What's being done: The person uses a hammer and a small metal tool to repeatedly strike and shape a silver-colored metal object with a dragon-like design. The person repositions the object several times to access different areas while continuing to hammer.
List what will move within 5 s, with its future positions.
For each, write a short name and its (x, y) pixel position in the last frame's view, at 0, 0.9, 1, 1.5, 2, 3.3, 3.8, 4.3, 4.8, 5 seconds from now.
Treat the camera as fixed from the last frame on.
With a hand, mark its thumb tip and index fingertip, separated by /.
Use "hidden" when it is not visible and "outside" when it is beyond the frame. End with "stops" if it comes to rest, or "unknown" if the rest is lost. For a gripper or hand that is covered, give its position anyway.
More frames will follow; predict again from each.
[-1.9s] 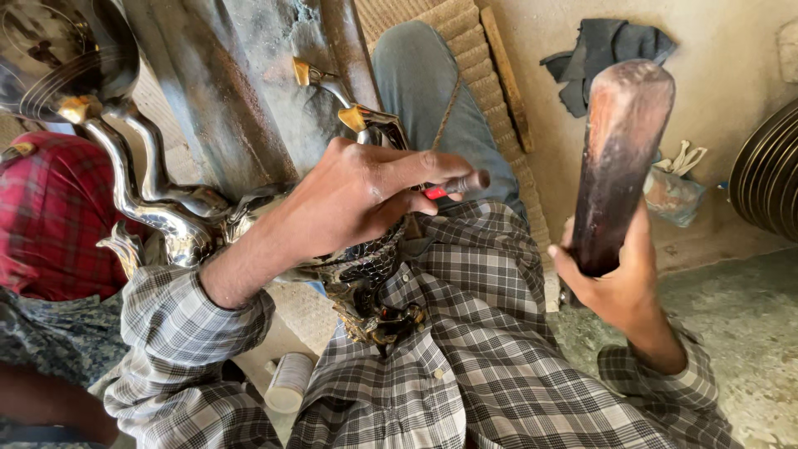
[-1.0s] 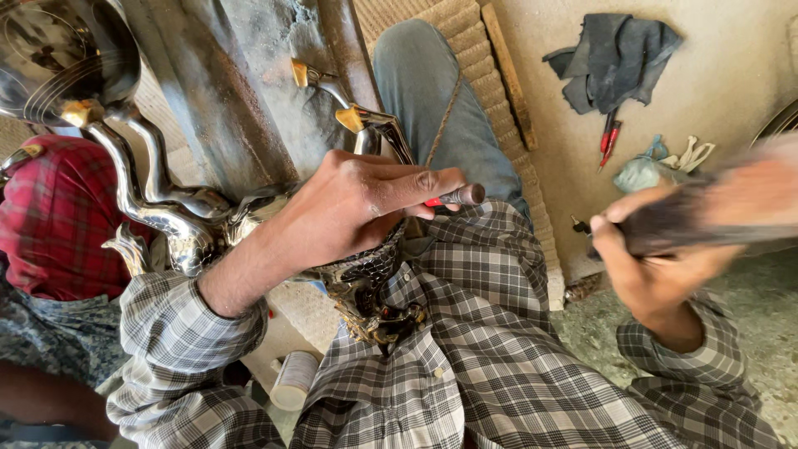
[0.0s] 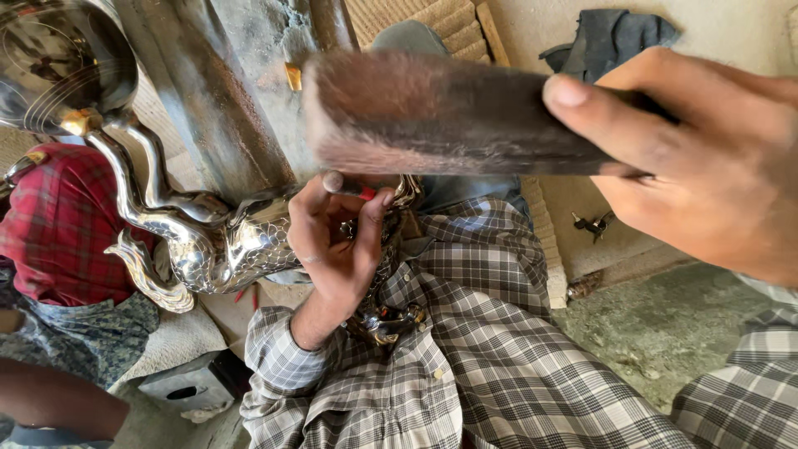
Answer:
dark wooden mallet stick: (480, 116) (521, 135) (534, 119) (543, 152) (588, 173) (548, 146) (568, 88) (540, 137) (629, 154) (579, 170)
small metal chisel with red band: (352, 188) (396, 179) (401, 176) (423, 172) (442, 163) (408, 142) (383, 152) (413, 169) (457, 175) (460, 184)
left hand: (378, 198)/(336, 173) (400, 188)/(392, 151) (403, 192)/(400, 154) (407, 193)/(427, 150) (432, 186)/(455, 148) (417, 168)/(414, 124) (411, 178)/(377, 140) (414, 179)/(412, 153) (434, 190)/(464, 158) (422, 188)/(471, 171)
right hand: (594, 146)/(558, 106) (617, 155)/(558, 100) (620, 164)/(572, 105) (609, 180)/(612, 123) (563, 213)/(622, 162) (584, 190)/(591, 132) (630, 135)/(626, 76) (629, 175)/(588, 113) (602, 197)/(626, 147) (588, 214)/(619, 162)

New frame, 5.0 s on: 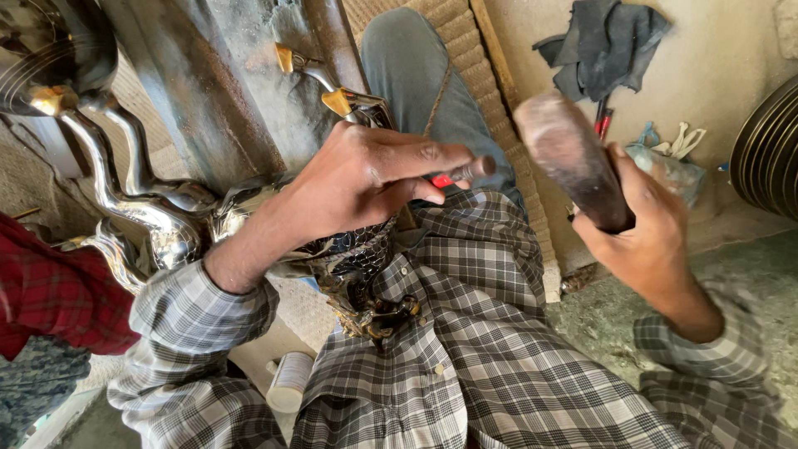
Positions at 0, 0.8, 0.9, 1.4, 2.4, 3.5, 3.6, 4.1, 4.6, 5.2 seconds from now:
dark wooden mallet stick: (576, 162) (698, 245) (563, 204) (601, 199) (727, 234) (678, 61) (547, 98) (527, 67) (518, 115) (682, 137)
small metal chisel with red band: (456, 175) (474, 201) (474, 198) (480, 188) (468, 187) (426, 140) (424, 144) (397, 148) (405, 171) (462, 151)
left hand: (417, 180)/(467, 161) (430, 194)/(493, 193) (437, 183)/(498, 182) (446, 189)/(501, 175) (423, 179)/(482, 173) (421, 169)/(433, 120) (419, 170)/(429, 123) (420, 172)/(392, 129) (420, 178)/(397, 144) (440, 159)/(469, 137)
right hand: (585, 208)/(617, 154) (598, 217)/(635, 205) (575, 225)/(607, 195) (588, 221)/(633, 196) (632, 198)/(661, 192) (613, 137)/(657, 71) (610, 137)/(604, 81) (643, 94)/(589, 29) (649, 129)/(587, 69) (602, 235)/(650, 143)

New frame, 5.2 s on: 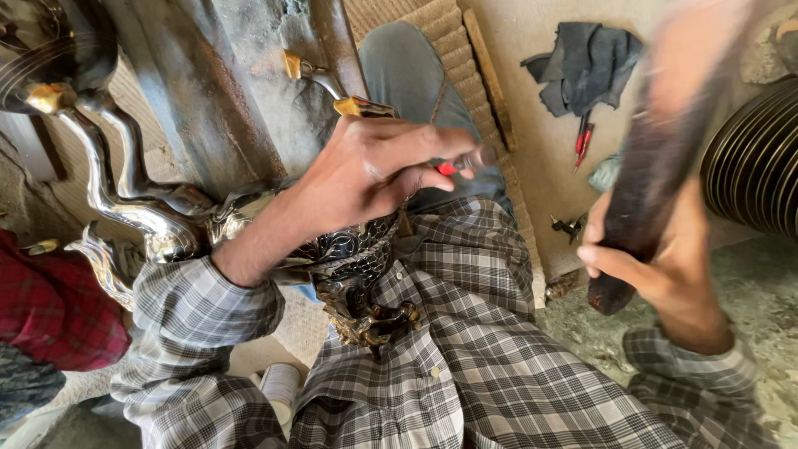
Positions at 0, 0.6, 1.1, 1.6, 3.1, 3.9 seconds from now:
dark wooden mallet stick: (661, 156) (575, 199) (562, 197) (722, 259) (471, 114) (401, 110)
small metal chisel with red band: (459, 163) (459, 182) (455, 177) (469, 184) (273, 291) (288, 251)
left hand: (437, 171)/(467, 150) (406, 177)/(476, 165) (417, 173)/(471, 160) (418, 176)/(482, 163) (281, 292)/(270, 279) (284, 246)/(274, 243)
right hand: (588, 245)/(630, 161) (627, 209)/(664, 227) (629, 199)/(651, 205) (659, 203)/(664, 213) (492, 119)/(510, 67) unknown

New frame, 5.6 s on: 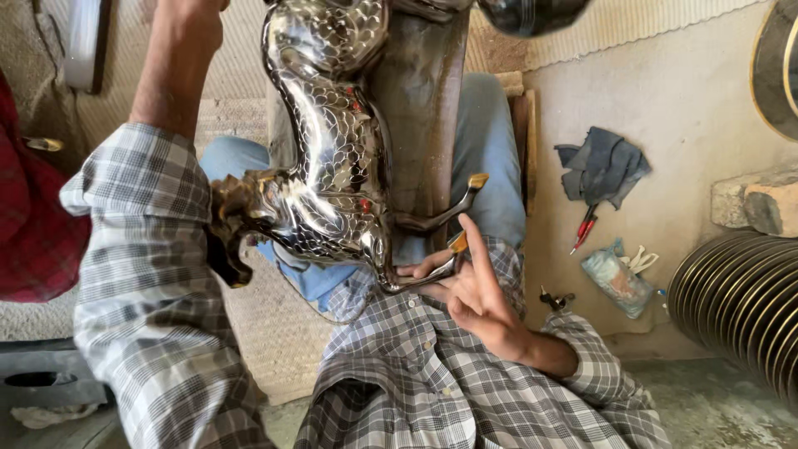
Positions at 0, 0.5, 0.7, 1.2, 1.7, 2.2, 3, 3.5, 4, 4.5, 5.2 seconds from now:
dark wooden mallet stick: (519, 143) (519, 143) (519, 143) (519, 143) (514, 158) (621, 147) (579, 100) (572, 115) (543, 116) (502, 151) (520, 183)
small metal chisel with red band: hidden hidden hidden (296, 102) (336, 137) (370, 153) (382, 161) (381, 169) (415, 174) (424, 191) (434, 193)
silver horse statue with scale pattern: (334, 137) (337, 133) (343, 132) (332, 116) stops
right hand: (447, 295)/(463, 213) (451, 274)/(448, 226) (453, 272)/(450, 223) (533, 213)/(544, 176) (519, 215)/(522, 183) (555, 238)/(596, 191) (544, 245)/(586, 181) (567, 228)/(631, 188) (530, 230)/(562, 182) (518, 238)/(546, 228) (505, 255)/(547, 219)

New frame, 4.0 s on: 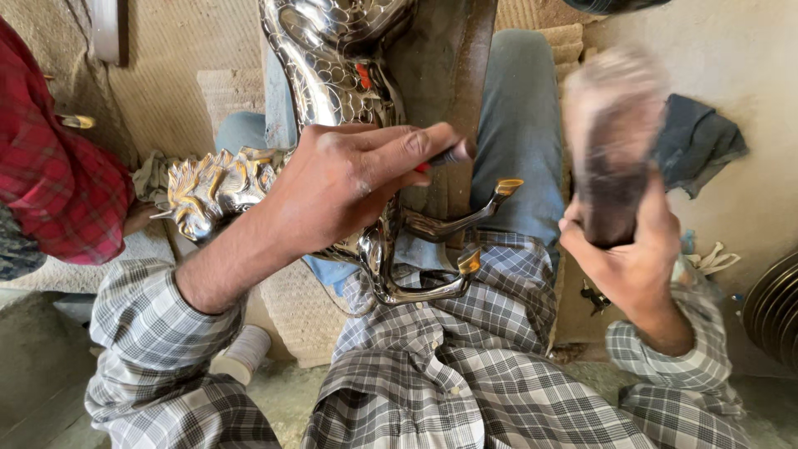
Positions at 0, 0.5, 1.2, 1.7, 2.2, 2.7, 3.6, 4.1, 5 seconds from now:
dark wooden mallet stick: (614, 150) (538, 201) (564, 206) (688, 214) (491, 125) (433, 158) hidden hidden (621, 134)
small metal chisel with red band: (440, 158) (450, 178) (462, 180) (448, 163) (386, 155) hidden hidden hidden (433, 165)
left hand: (402, 167)/(450, 124) (417, 183)/(473, 157) (413, 176)/(481, 154) (405, 176)/(458, 131) (380, 157)/(390, 127) (349, 198)/(300, 184) (365, 214)/(301, 189) (372, 197)/(355, 192) (423, 187)/(441, 144)
right hand: (573, 218)/(619, 167) (558, 224)/(594, 223) (541, 241)/(595, 206) (594, 223)/(656, 193) (593, 170)/(592, 123) (631, 161)/(489, 138) (625, 176)/(516, 170) (641, 176)/(573, 144) (576, 199)/(618, 119)

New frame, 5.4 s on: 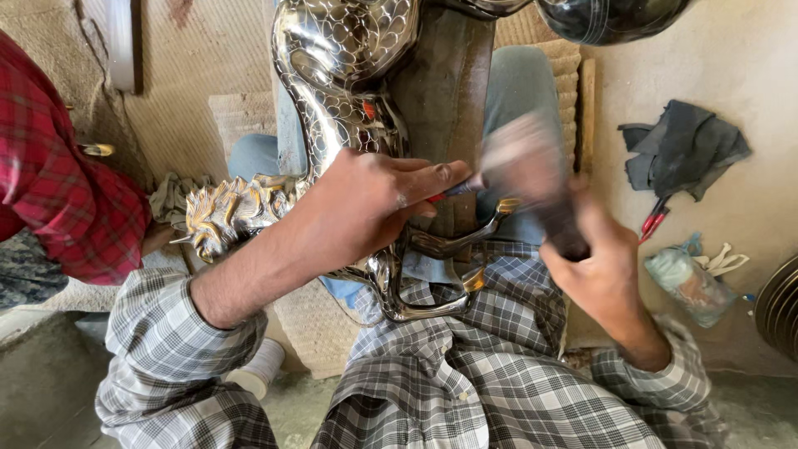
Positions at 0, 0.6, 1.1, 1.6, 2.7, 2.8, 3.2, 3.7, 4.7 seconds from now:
dark wooden mallet stick: (539, 185) (601, 222) (658, 220) (677, 186) (466, 71) (515, 60) (454, 146) (605, 123) (553, 203)
small metal chisel with red band: (453, 191) (458, 213) (422, 174) (433, 170) (340, 179) (348, 183) (354, 192) (404, 158) (455, 204)
left hand: (424, 207)/(462, 174) (411, 224)/(438, 214) (399, 182)/(428, 144) (385, 183)/(442, 136) (363, 182)/(328, 159) (364, 187)/(330, 170) (361, 190)/(319, 165) (392, 179)/(405, 132) (409, 196)/(483, 190)
right hand: (546, 239)/(574, 183) (539, 249)/(584, 215) (536, 230)/(583, 193) (567, 223)/(669, 182) (593, 141)/(549, 37) (604, 142)/(541, 53) (606, 162)/(499, 112) (586, 187)/(647, 123) (546, 232)/(592, 208)

